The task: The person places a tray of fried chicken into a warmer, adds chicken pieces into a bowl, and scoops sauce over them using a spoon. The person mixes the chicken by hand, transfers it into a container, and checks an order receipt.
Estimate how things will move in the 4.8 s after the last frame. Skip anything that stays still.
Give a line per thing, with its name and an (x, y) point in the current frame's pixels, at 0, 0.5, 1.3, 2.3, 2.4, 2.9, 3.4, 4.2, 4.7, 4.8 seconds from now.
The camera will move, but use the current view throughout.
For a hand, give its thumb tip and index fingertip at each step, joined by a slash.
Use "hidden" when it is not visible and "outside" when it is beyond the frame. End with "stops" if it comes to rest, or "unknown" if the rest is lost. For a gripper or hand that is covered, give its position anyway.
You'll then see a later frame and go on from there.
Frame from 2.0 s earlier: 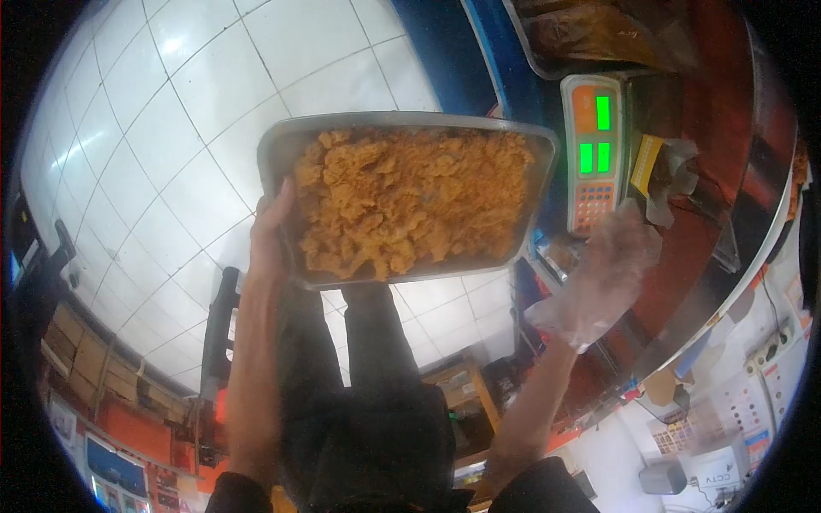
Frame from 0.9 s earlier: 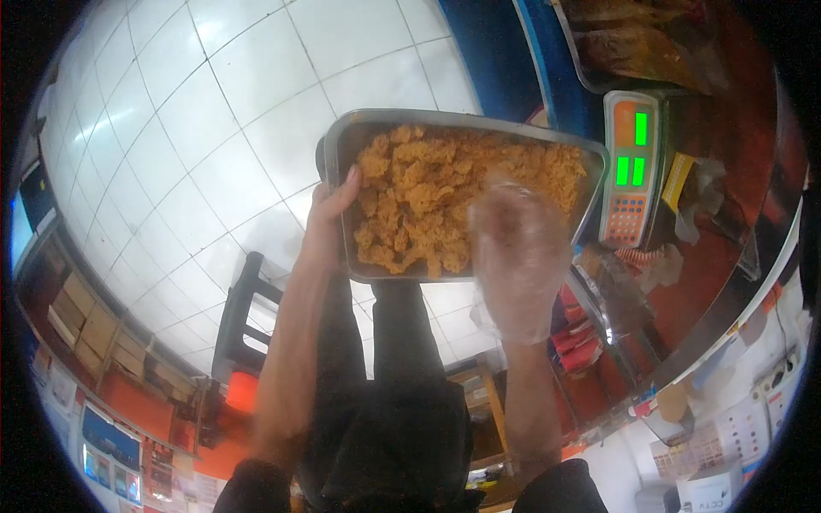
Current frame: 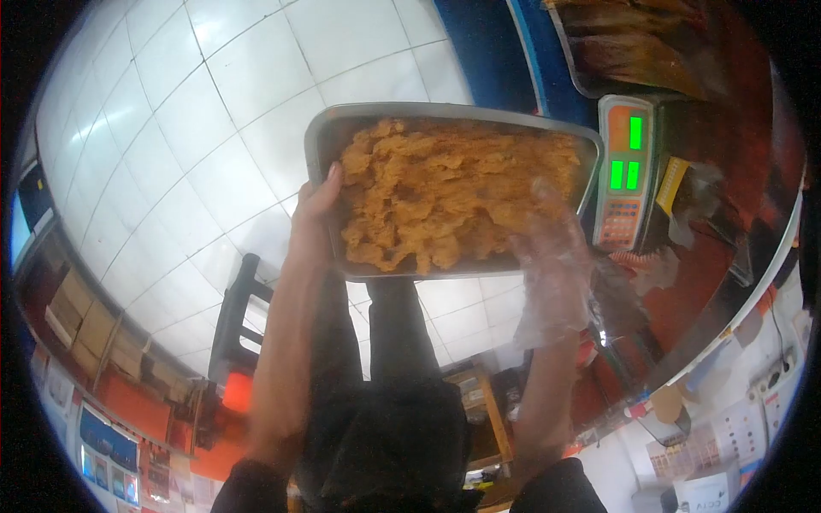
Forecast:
metal tray of fried chicken: (449, 190) (453, 184) (459, 181) (438, 192) (436, 193) (422, 199) (381, 202) (72, 211) hidden hidden
portion of fried chicken pieces: hidden (560, 235) (507, 258) hidden hidden hidden hidden hidden hidden hidden
left hand: (336, 160)/(354, 161) (337, 152)/(354, 159) (331, 153)/(337, 164) (309, 170)/(323, 173) (307, 170)/(321, 174) (296, 182)/(320, 182) (242, 208)/(269, 200) unknown
right hand: (529, 220)/(542, 194) (579, 241)/(575, 212) (481, 261)/(505, 225) (697, 233)/(712, 226) (697, 232)/(712, 227) (707, 215)/(722, 210) (651, 249)/(675, 237) (504, 395)/(545, 368) (547, 239)/(592, 223) (580, 212)/(616, 205)

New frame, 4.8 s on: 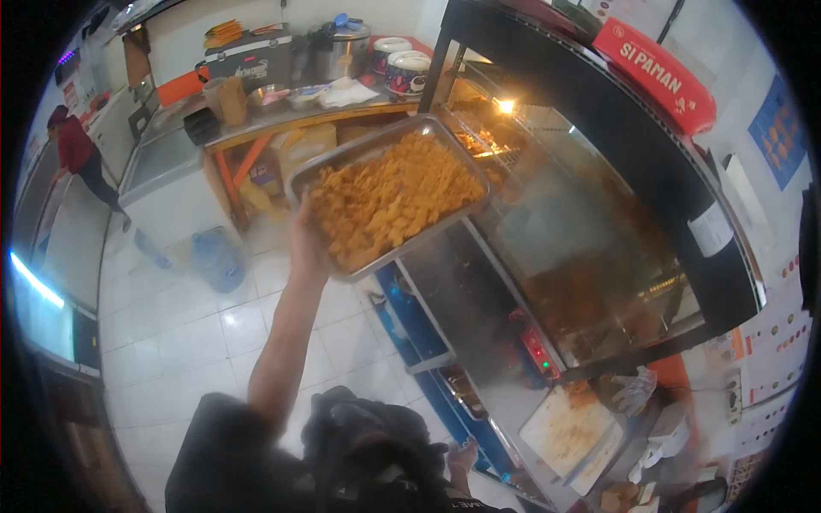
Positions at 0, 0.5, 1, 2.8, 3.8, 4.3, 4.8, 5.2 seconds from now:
metal tray of fried chicken: (390, 195) (430, 103) (445, 91) hidden hidden hidden hidden hidden
steel mixing bowl: hidden hidden hidden hidden (399, 285) (376, 304) (351, 300) (353, 300)
stained loose plastic glove: hidden hidden hidden hidden (413, 287) (381, 327) (389, 336) (380, 328)
left hand: (305, 192)/(327, 186) (361, 79)/(380, 86) (401, 62)/(420, 72) unknown
right hand: (454, 443)/(470, 438) (408, 431)/(421, 437) (408, 411)/(424, 419) unknown

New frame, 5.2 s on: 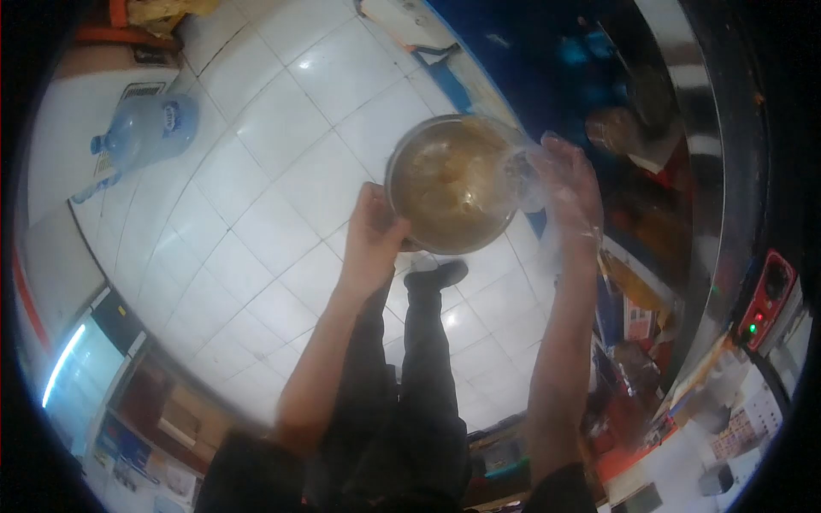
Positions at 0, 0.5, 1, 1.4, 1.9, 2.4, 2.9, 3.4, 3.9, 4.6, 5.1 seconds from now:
steel mixing bowl: (452, 185) (474, 262) (522, 319) (538, 330) (537, 332) (512, 342) (540, 381) (550, 404) (564, 382) (519, 373) (350, 324)
paper takeaway box: hidden hidden (666, 321) (670, 318) (650, 329) (587, 355) (622, 347) (587, 346) (556, 405) (718, 313) (761, 169)
portion of fried chicken pieces: hidden hidden hidden hidden (648, 339) (567, 376) (581, 372) (562, 371) (543, 374) (502, 379) (344, 329)
stained loose plastic glove: (500, 173) (517, 256) (552, 313) (566, 326) (565, 324) (544, 331) (565, 339) (593, 351) (632, 366) (580, 361) (429, 310)
left hand: (407, 216)/(397, 201) (437, 283)/(430, 272) (496, 342)/(489, 321) (515, 351)/(512, 330) (515, 352)/(512, 335) (487, 366)/(480, 355) (509, 411)/(502, 397) (528, 419)/(523, 406) (528, 409)/(530, 392) (471, 403)/(459, 387) (317, 363)/(294, 337)
right hand: (536, 158)/(547, 145) (572, 320)/(573, 309) (643, 332)/(659, 329) (654, 320)/(665, 318) (626, 349)/(634, 347) (567, 394)/(569, 384) (563, 403)/(570, 386) (573, 394)/(591, 370) (580, 416)/(629, 425) (655, 380)/(661, 345) (773, 234)/(764, 223)

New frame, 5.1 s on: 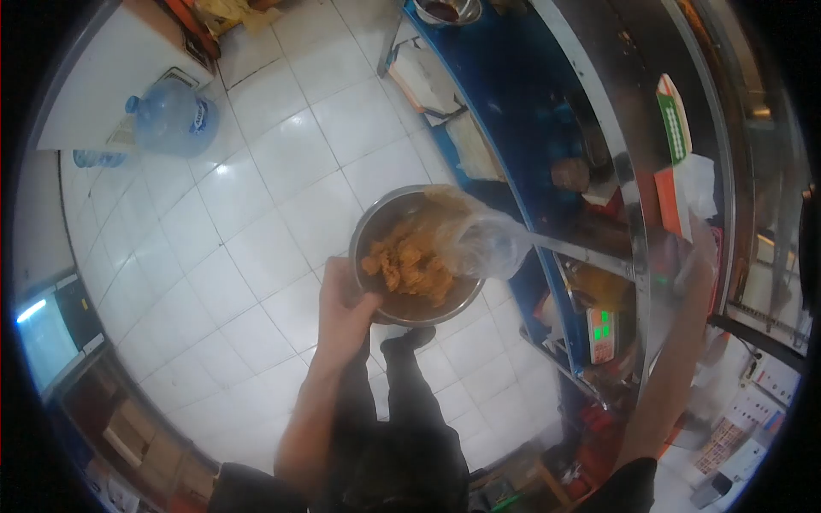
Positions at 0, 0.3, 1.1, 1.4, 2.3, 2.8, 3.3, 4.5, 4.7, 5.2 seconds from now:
steel mixing bowl: (417, 255) (402, 211) (425, 97) (383, 53) outside outside outside (503, 85) (511, 85) (511, 85)
paper takeaway box: (677, 173) (677, 165) (676, 155) stops
portion of fried chicken pieces: (410, 260) (392, 221) (416, 110) (377, 67) outside outside outside (500, 88) stops
stained loose plastic glove: (477, 239) (464, 193) (472, 72) (422, 24) outside outside hidden hidden hidden hidden
left hand: (378, 295)/(364, 269) (356, 249)/(344, 224) (382, 115)/(376, 97) (342, 70)/(338, 56) outside outside outside (486, 81)/(469, 79) (466, 101)/(448, 105) (515, 163)/(500, 178)
right hand: (693, 209)/(688, 211) (705, 218)/(717, 222) (475, 94)/(483, 76) (435, 39)/(443, 35) outside outside outside (585, 198)/(584, 187) (542, 209)/(550, 207) (545, 276)/(545, 281)

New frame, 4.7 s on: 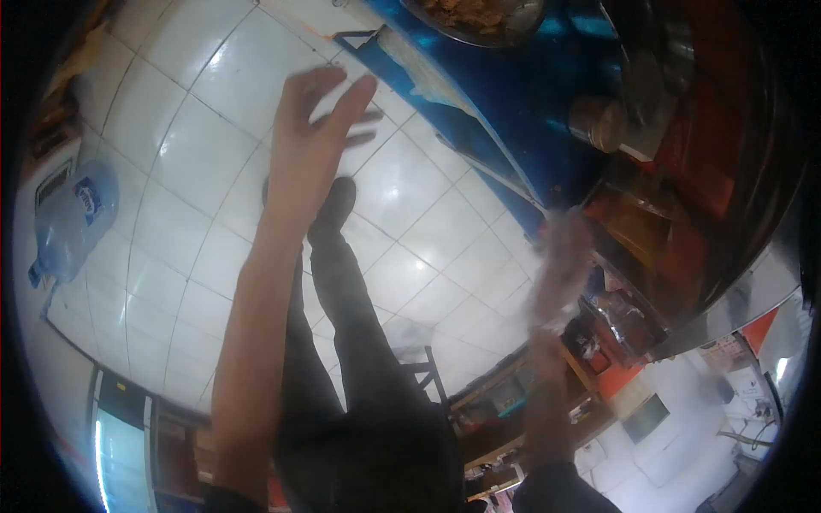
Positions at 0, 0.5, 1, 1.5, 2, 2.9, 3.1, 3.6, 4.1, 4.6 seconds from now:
bag of yellow seasoning: hidden (630, 228) (630, 228) (630, 228) (633, 239) (638, 249) (638, 273) (637, 277) (636, 281) (635, 286)
left hand: (374, 76)/(343, 71) (507, 130)/(479, 138) (503, 119)/(494, 101) (494, 104)/(482, 93) (478, 85)/(465, 82) (485, 94)/(474, 83) (475, 90)/(466, 80) (474, 99)/(465, 87) (475, 106)/(467, 92) (450, 61)/(450, 56)
right hand: (560, 229)/(571, 212) (557, 292)/(557, 280) (651, 318)/(656, 320) (609, 308)/(611, 304) (606, 264)/(605, 263) (612, 286)/(613, 285) (630, 288)/(637, 290) (649, 223)/(655, 225) (644, 243)/(652, 247) (653, 236)/(666, 244)

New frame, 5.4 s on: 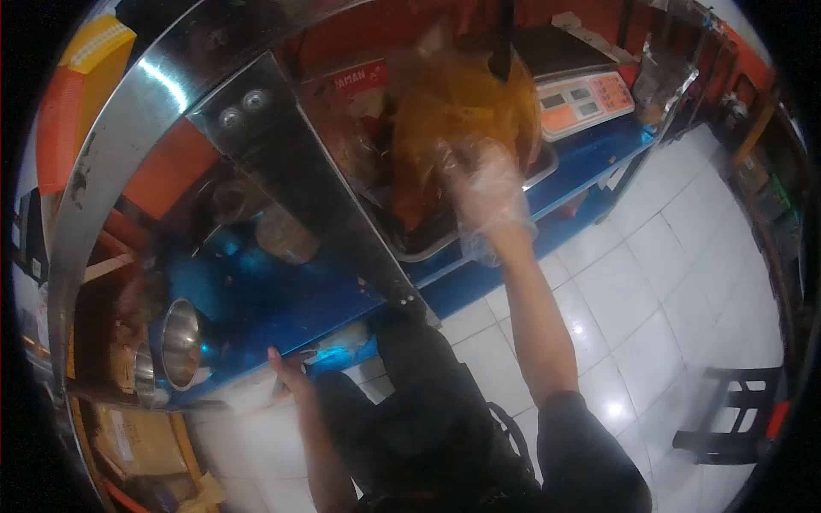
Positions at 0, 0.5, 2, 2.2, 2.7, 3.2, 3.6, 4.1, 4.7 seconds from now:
clear bag of dark brown seasoning: (452, 160) (460, 170) (480, 169) (479, 167) (478, 135) (522, 115) (599, 110) (643, 188) (473, 365)
clear bag of red-orange seasoning: (385, 167) (385, 167) hidden hidden (330, 139) (328, 131) (307, 148) (421, 185) (385, 220)
left hand: (265, 350)/(283, 333) (273, 315)/(285, 327) (372, 179)/(368, 173) (372, 178)/(372, 173) (352, 157)/(342, 158) (346, 149)/(341, 147) (324, 147)/(323, 147) (419, 166)/(419, 169) (373, 372)/(363, 339)
right hand: (441, 151)/(452, 146) (466, 176)/(471, 163) (497, 167)/(504, 142) (501, 160)/(505, 140) (514, 81)/(515, 72) (574, 74)/(577, 66) (661, 85)/(660, 80) (717, 175)/(707, 162) (550, 365)/(559, 307)

